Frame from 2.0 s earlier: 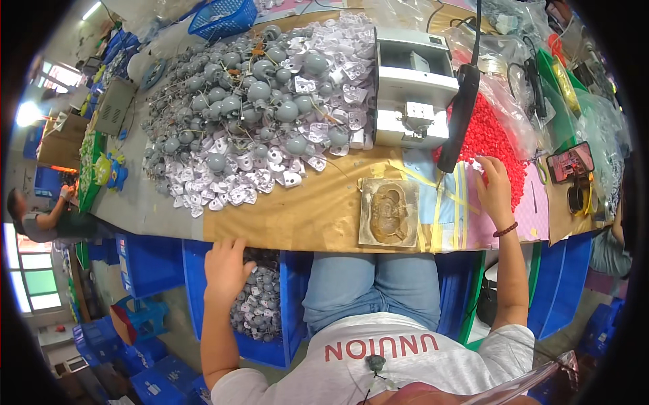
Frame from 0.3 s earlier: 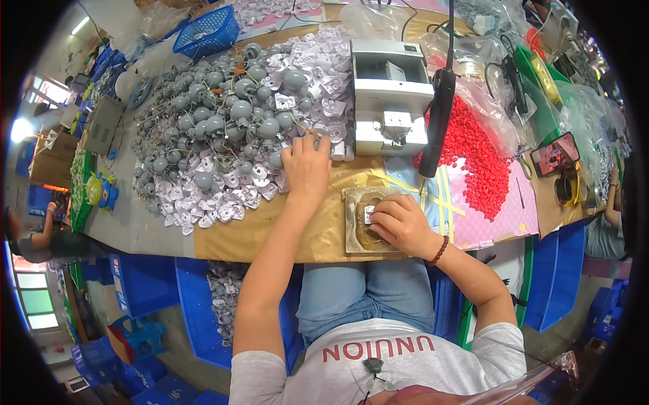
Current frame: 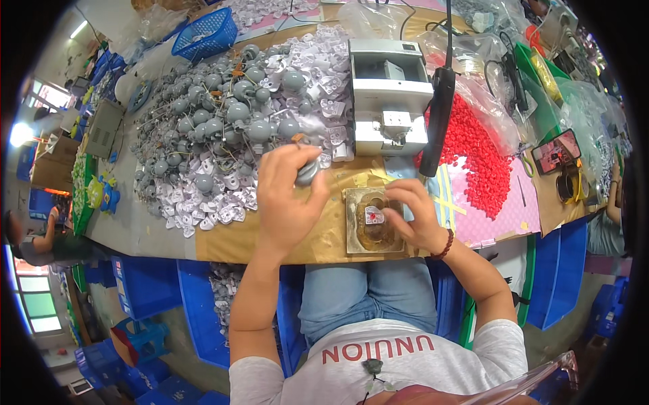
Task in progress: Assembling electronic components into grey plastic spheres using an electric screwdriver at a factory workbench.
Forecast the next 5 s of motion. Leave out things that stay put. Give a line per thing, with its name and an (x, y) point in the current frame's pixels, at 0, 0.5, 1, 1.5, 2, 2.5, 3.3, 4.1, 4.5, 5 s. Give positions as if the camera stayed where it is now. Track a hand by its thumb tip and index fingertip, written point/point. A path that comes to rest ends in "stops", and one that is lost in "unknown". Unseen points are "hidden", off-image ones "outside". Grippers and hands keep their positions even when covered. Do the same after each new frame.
grey plastic sphere with wires: (306, 170) (356, 232) (359, 242) (359, 233) (354, 219) (411, 221) (400, 201) (389, 195) (380, 210) (377, 208)
left hand: (315, 174)/(315, 152) (373, 237)/(378, 225) (367, 246)/(360, 224) (367, 239)/(362, 217) (361, 236)/(366, 213) (361, 238)/(370, 218) (357, 239)/(370, 218) (354, 239)/(367, 219) (361, 239)/(371, 220) (372, 223)/(373, 203)
right hand: (383, 213)/(386, 196) (379, 219)/(375, 190) (384, 231)/(376, 219) (383, 233)/(373, 217) (382, 240)/(381, 229) (416, 236)/(412, 216) (401, 212)/(398, 188) (394, 206)/(392, 189) (383, 220)/(378, 197) (385, 198)/(387, 170)

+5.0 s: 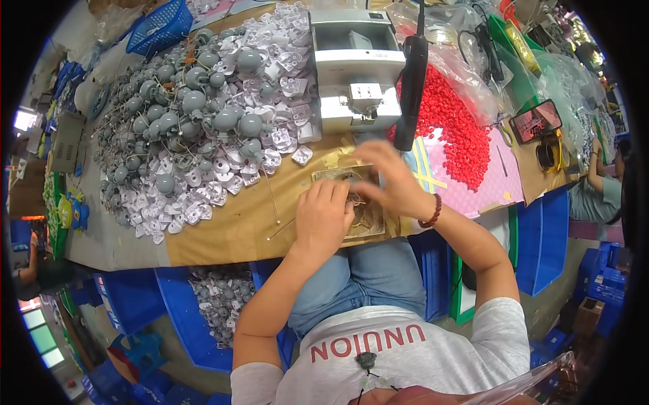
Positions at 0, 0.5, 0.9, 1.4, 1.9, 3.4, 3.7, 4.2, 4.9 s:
black electric screwdriver: (412, 92) (493, 93) (387, 30) (414, 83) (479, 35) (414, 141) (425, 134) (425, 131) (481, 33)
right hand: (359, 178)/(358, 148) (432, 84)/(460, 58) (347, 37)/(359, 20) (355, 120)/(365, 106) (385, 22)/outside (346, 179)/(354, 119) (353, 172)/(363, 112) (359, 168)/(368, 110) (387, 35)/(408, 1)

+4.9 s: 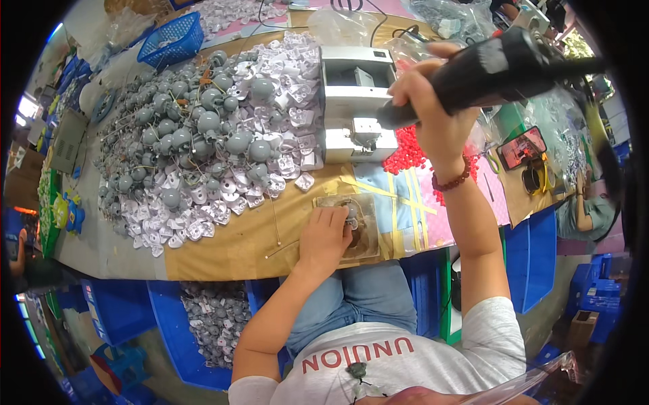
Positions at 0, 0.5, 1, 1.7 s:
black electric screwdriver: (472, 78) (381, 90) (379, 79) (398, 165)
right hand: (394, 80)/(413, 50) (349, 102)/(355, 77) (348, 95)/(354, 75) (349, 201)/(354, 161)

